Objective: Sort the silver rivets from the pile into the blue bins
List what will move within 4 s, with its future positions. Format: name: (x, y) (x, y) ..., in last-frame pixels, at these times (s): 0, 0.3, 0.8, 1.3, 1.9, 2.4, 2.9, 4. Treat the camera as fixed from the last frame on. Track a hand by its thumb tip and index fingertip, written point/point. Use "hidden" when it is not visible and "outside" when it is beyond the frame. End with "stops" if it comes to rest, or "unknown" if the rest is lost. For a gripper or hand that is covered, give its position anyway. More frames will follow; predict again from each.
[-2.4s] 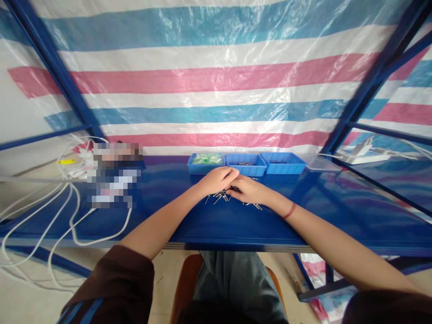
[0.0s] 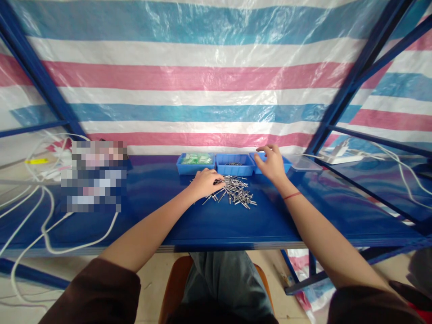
silver rivet: hidden hidden (226, 170) (229, 167) (237, 163) hidden hidden hidden
silver rivet: hidden hidden (210, 208) (210, 208) (210, 208) (214, 193) (217, 180) (223, 171)
left hand: (225, 184)/(224, 183) (224, 181)/(223, 184) (224, 168)/(225, 168) (229, 171)/(230, 170) (225, 168)/(224, 161) (202, 210)/(195, 207) (216, 181)/(215, 186) (225, 174)/(225, 173)
right hand: (256, 155)/(255, 151) (242, 164)/(239, 166) (226, 172)/(226, 175) (229, 169)/(231, 169) (241, 156)/(241, 163) (263, 149)/(258, 153) (227, 174)/(225, 172) (225, 172)/(224, 171)

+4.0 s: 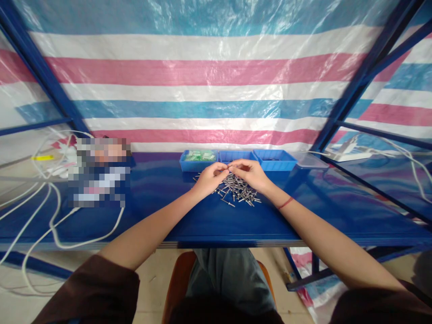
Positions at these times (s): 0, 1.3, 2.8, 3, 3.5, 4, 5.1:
silver rivet: (228, 167) (227, 172) (238, 154) hidden hidden hidden hidden
silver rivet: hidden hidden hidden hidden hidden (221, 177) (229, 163)
left hand: (229, 171)/(229, 170) (228, 168)/(227, 169) (227, 169)/(227, 163) (222, 172)/(225, 173) (220, 183)/(222, 179) (219, 180)/(222, 180) (228, 167)/(229, 164)
right hand: (229, 169)/(228, 168) (228, 182)/(226, 180) (238, 158)/(241, 165) (266, 146)/(265, 152) (248, 155)/(247, 160) (233, 169)/(238, 178) (230, 166)/(230, 166)

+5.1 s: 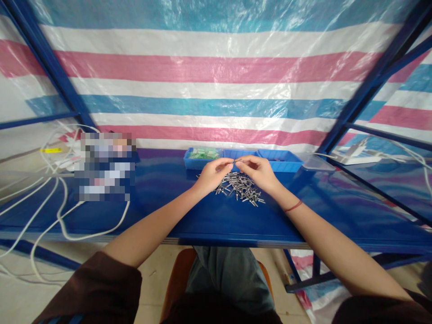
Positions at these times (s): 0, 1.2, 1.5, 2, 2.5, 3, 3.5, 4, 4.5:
silver rivet: hidden hidden (223, 180) (233, 168) (234, 166) (233, 166) (234, 167) (250, 159) hidden
left hand: (233, 166)/(234, 163) (226, 184)/(219, 184) (224, 181)/(221, 184) (232, 170)/(233, 167) (233, 170)/(233, 171) (233, 171)/(232, 167) (232, 169)/(230, 166) (232, 169)/(230, 159) (223, 181)/(224, 182)
right hand: (236, 165)/(235, 164) (277, 145)/(269, 151) (253, 153)/(252, 163) (230, 175)/(230, 177) (234, 168)/(232, 167) (235, 166)/(233, 166) (237, 168)/(236, 170) (252, 151)/(255, 158) (257, 154)/(255, 156)

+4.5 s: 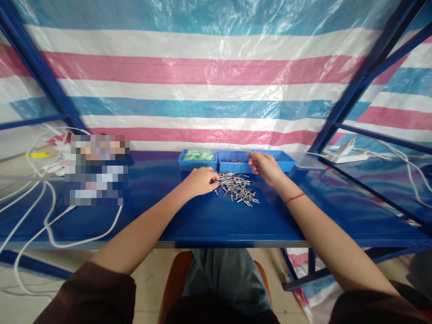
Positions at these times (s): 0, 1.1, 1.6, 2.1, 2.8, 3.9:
left hand: (217, 182)/(218, 183) (225, 170)/(226, 169) (226, 170)/(227, 167) (224, 168)/(224, 166) (223, 182)/(222, 184) (224, 175)/(225, 176)
right hand: (250, 155)/(248, 157) (227, 168)/(226, 168) (227, 168)/(228, 169) (226, 170)/(227, 174) (264, 145)/(259, 150) (227, 177)/(227, 181)

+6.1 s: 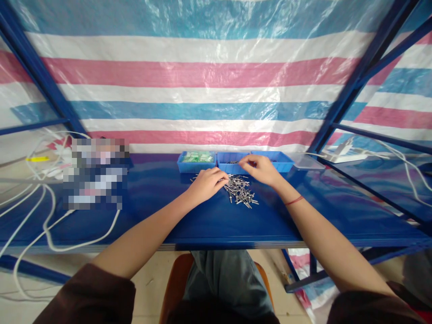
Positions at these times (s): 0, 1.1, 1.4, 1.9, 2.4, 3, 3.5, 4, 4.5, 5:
silver rivet: hidden hidden hidden hidden hidden hidden (226, 172) (227, 172) (225, 168) (264, 151)
left hand: (227, 181)/(228, 182) (224, 168)/(223, 168) (223, 168)/(223, 168) (223, 170)/(225, 171) (224, 188)/(229, 187) (228, 193)/(223, 196) (224, 173)/(225, 176) (227, 176)/(226, 178) (223, 171)/(221, 169) (218, 181)/(221, 180)
right hand: (241, 163)/(240, 168) (230, 168)/(232, 174) (229, 169)/(229, 172) (230, 170)/(231, 171) (266, 152)/(266, 150) (242, 165)/(238, 163) (227, 172)/(226, 173) (227, 171)/(229, 172) (228, 171)/(227, 172) (266, 153)/(266, 155)

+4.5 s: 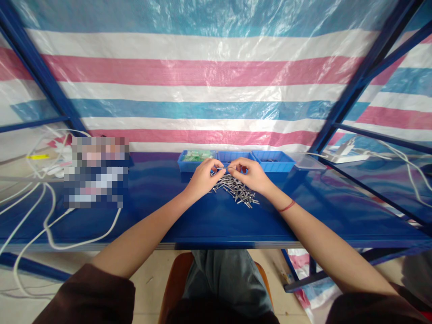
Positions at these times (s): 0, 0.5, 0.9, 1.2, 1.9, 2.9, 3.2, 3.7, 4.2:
pile of silver rivets: (233, 188) (233, 188) (233, 186) (223, 184) (223, 184) (221, 185) (221, 186) (224, 184) (224, 184)
silver rivet: (226, 167) (265, 150) hidden hidden hidden hidden hidden hidden hidden
left hand: (224, 171)/(222, 169) (219, 181)/(222, 179) (219, 191)/(217, 183) (199, 195)/(196, 175) (209, 193)/(209, 181) (212, 194)/(213, 180) (214, 194)/(214, 180) (219, 168)/(219, 167) (219, 166)/(218, 166)
right hand: (229, 170)/(228, 172) (268, 152)/(267, 155) (247, 162)/(245, 164) (236, 186)/(237, 175) (241, 196)/(234, 186) (224, 178)/(220, 178) (221, 180)/(217, 180) (220, 174)/(216, 171) (221, 168)/(222, 169)

